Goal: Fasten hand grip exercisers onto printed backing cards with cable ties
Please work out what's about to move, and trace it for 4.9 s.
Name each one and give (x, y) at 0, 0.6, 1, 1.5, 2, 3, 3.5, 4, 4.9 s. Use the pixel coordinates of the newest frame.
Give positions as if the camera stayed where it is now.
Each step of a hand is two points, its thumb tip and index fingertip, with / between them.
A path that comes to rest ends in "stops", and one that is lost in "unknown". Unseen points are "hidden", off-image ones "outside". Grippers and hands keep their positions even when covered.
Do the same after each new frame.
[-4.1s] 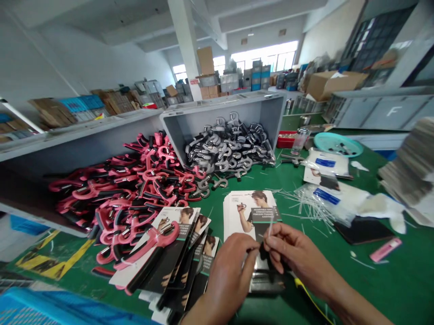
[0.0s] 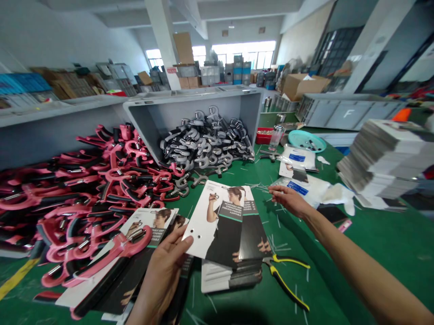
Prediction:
printed backing card: (217, 223) (225, 248) (218, 253) (218, 253) (215, 252) (217, 249) stops
white cable tie: (269, 189) (230, 181) (218, 196) (214, 203) (211, 209) (203, 220) hidden hidden hidden
left hand: (195, 236)/(192, 224) (193, 222)/(198, 219) (186, 226)/(191, 224) (189, 231)/(194, 224) (194, 233)/(196, 224) (196, 239)/(196, 228) (188, 267)/(196, 264) (190, 242)/(192, 234) (185, 237)/(186, 226)
right hand: (271, 191)/(268, 190) (217, 204)/(221, 206) (197, 214)/(202, 215) (197, 212)/(201, 216) (197, 216)/(199, 219) (195, 222)/(196, 226) (195, 223)/(195, 226) (198, 222)/(197, 224) (197, 235)/(196, 236)

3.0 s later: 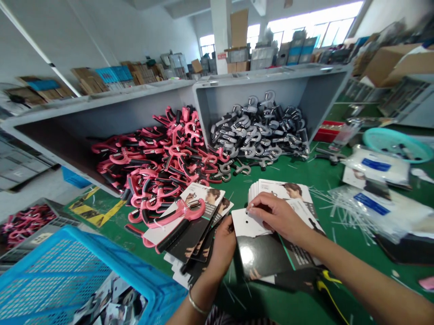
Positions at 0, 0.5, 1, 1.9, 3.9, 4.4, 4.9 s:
printed backing card: (270, 242) (271, 243) (270, 245) (274, 243) (295, 235) stops
pink and black hand grip exerciser: hidden hidden hidden hidden (204, 164) (209, 159) (295, 150)
white cable tie: (250, 209) hidden hidden hidden (271, 243) (271, 243) hidden
left hand: (247, 225)/(246, 215) (237, 248)/(244, 248) (241, 226)/(241, 219) (239, 220)/(238, 210) (214, 168)/(213, 166) (209, 163)/(206, 163) (316, 195)/(316, 183)
right hand: (251, 209)/(250, 213) (250, 210)/(248, 213) (252, 209)/(250, 211) (250, 221)/(250, 223) (319, 201)/(313, 198) (353, 218)/(346, 213) (332, 175)/(302, 199)

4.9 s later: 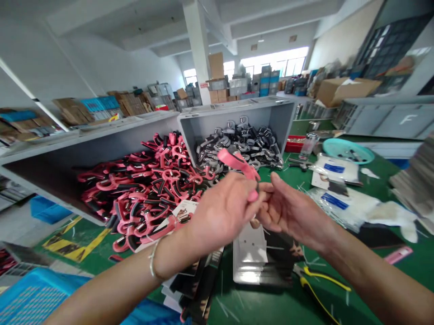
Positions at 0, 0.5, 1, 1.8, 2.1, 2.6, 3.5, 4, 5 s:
pink and black hand grip exerciser: (240, 169) (262, 214) (262, 226) (264, 225) (264, 224) (263, 224) (261, 219) (259, 223) (269, 226)
left hand: (259, 196)/(258, 188) (235, 208)/(244, 197) (235, 210)/(247, 204) (261, 216)/(263, 217) (260, 216)/(263, 216) (261, 215)/(264, 216) (275, 254)/(275, 256) (247, 249)/(246, 247) (260, 241)/(262, 240)
right hand: (268, 182)/(254, 200) (270, 216)/(278, 223) (274, 236)/(268, 232) (265, 225)/(264, 231) (265, 226)/(264, 232) (264, 225)/(264, 233) (264, 214)/(258, 204) (264, 246)/(262, 249) (270, 238)/(268, 240)

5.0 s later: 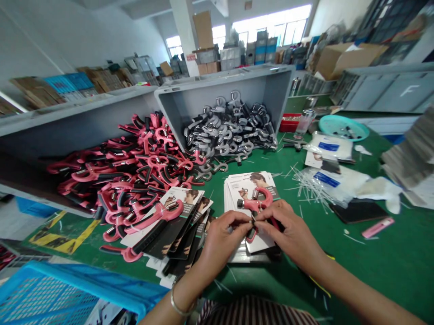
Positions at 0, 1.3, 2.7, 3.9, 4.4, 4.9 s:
printed backing card: (255, 217) (255, 217) (248, 215) (249, 213) (249, 213) (190, 203)
pink and black hand grip exerciser: (259, 209) (258, 209) (248, 205) (250, 204) (250, 203) (183, 200)
yellow and black cutting pliers: (319, 273) (319, 273) hidden (274, 219) (259, 216) (319, 208)
left hand: (250, 224)/(251, 223) (251, 224)/(248, 229) (230, 205)/(225, 195) (232, 202)/(231, 194) (231, 201)/(232, 194) (155, 198)/(162, 192)

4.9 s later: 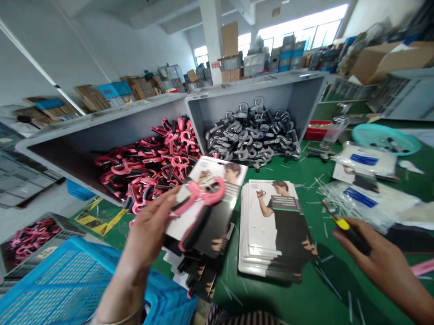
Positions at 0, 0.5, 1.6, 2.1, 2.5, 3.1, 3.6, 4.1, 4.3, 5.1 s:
printed backing card: (207, 206) (180, 214) stops
printed backing card: (273, 221) (273, 221) (250, 226) (243, 235) (240, 237) (240, 237) (242, 235) (239, 234) (240, 234) (258, 217)
pink and black hand grip exerciser: (200, 201) (175, 209) stops
yellow and black cutting pliers: (348, 229) (321, 280) stops
white cable tie: hidden hidden (322, 155) (254, 212) (241, 220) (237, 223) hidden hidden hidden hidden
left hand: (180, 198)/(185, 193) (230, 229)/(236, 216) (233, 225)/(227, 212) (221, 243)/(222, 234) unknown
right hand: (331, 240)/(329, 223) (324, 234)/(319, 228) (310, 176)/(306, 175) (240, 216)/(241, 217) (238, 223)/(238, 225) (240, 222)/(240, 222) (249, 222)/(241, 225) (242, 226)/(240, 228) (244, 222)/(243, 225) (301, 184)/(303, 180)

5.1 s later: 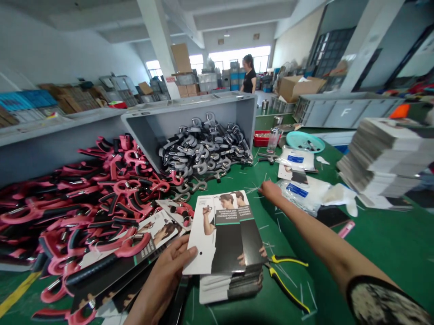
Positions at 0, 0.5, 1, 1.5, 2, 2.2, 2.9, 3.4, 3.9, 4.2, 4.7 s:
printed backing card: (214, 234) (220, 238) (220, 247) (221, 252) (212, 253) (227, 251) (218, 253) stops
white cable tie: (255, 190) (258, 170) (249, 181) (236, 197) (211, 225) (209, 212) (197, 211) (191, 212) (189, 230) stops
left hand: (202, 247)/(201, 234) (187, 233)/(192, 227) (187, 231)/(193, 229) (192, 228)/(197, 227) (185, 230)/(191, 229) (192, 229)/(196, 225) (182, 236)/(186, 234) (179, 235)/(185, 233) (191, 241)/(194, 233) (194, 247)/(193, 238) (190, 258)/(194, 246)
right hand: (256, 187)/(257, 183) (259, 170)/(258, 173) (222, 219)/(223, 221) (199, 239)/(197, 241) (207, 217)/(198, 209) (209, 210)/(206, 208) (192, 217)/(191, 222) (188, 221)/(189, 227) (190, 225)/(191, 229) (192, 224)/(191, 227) (192, 228)/(190, 231)

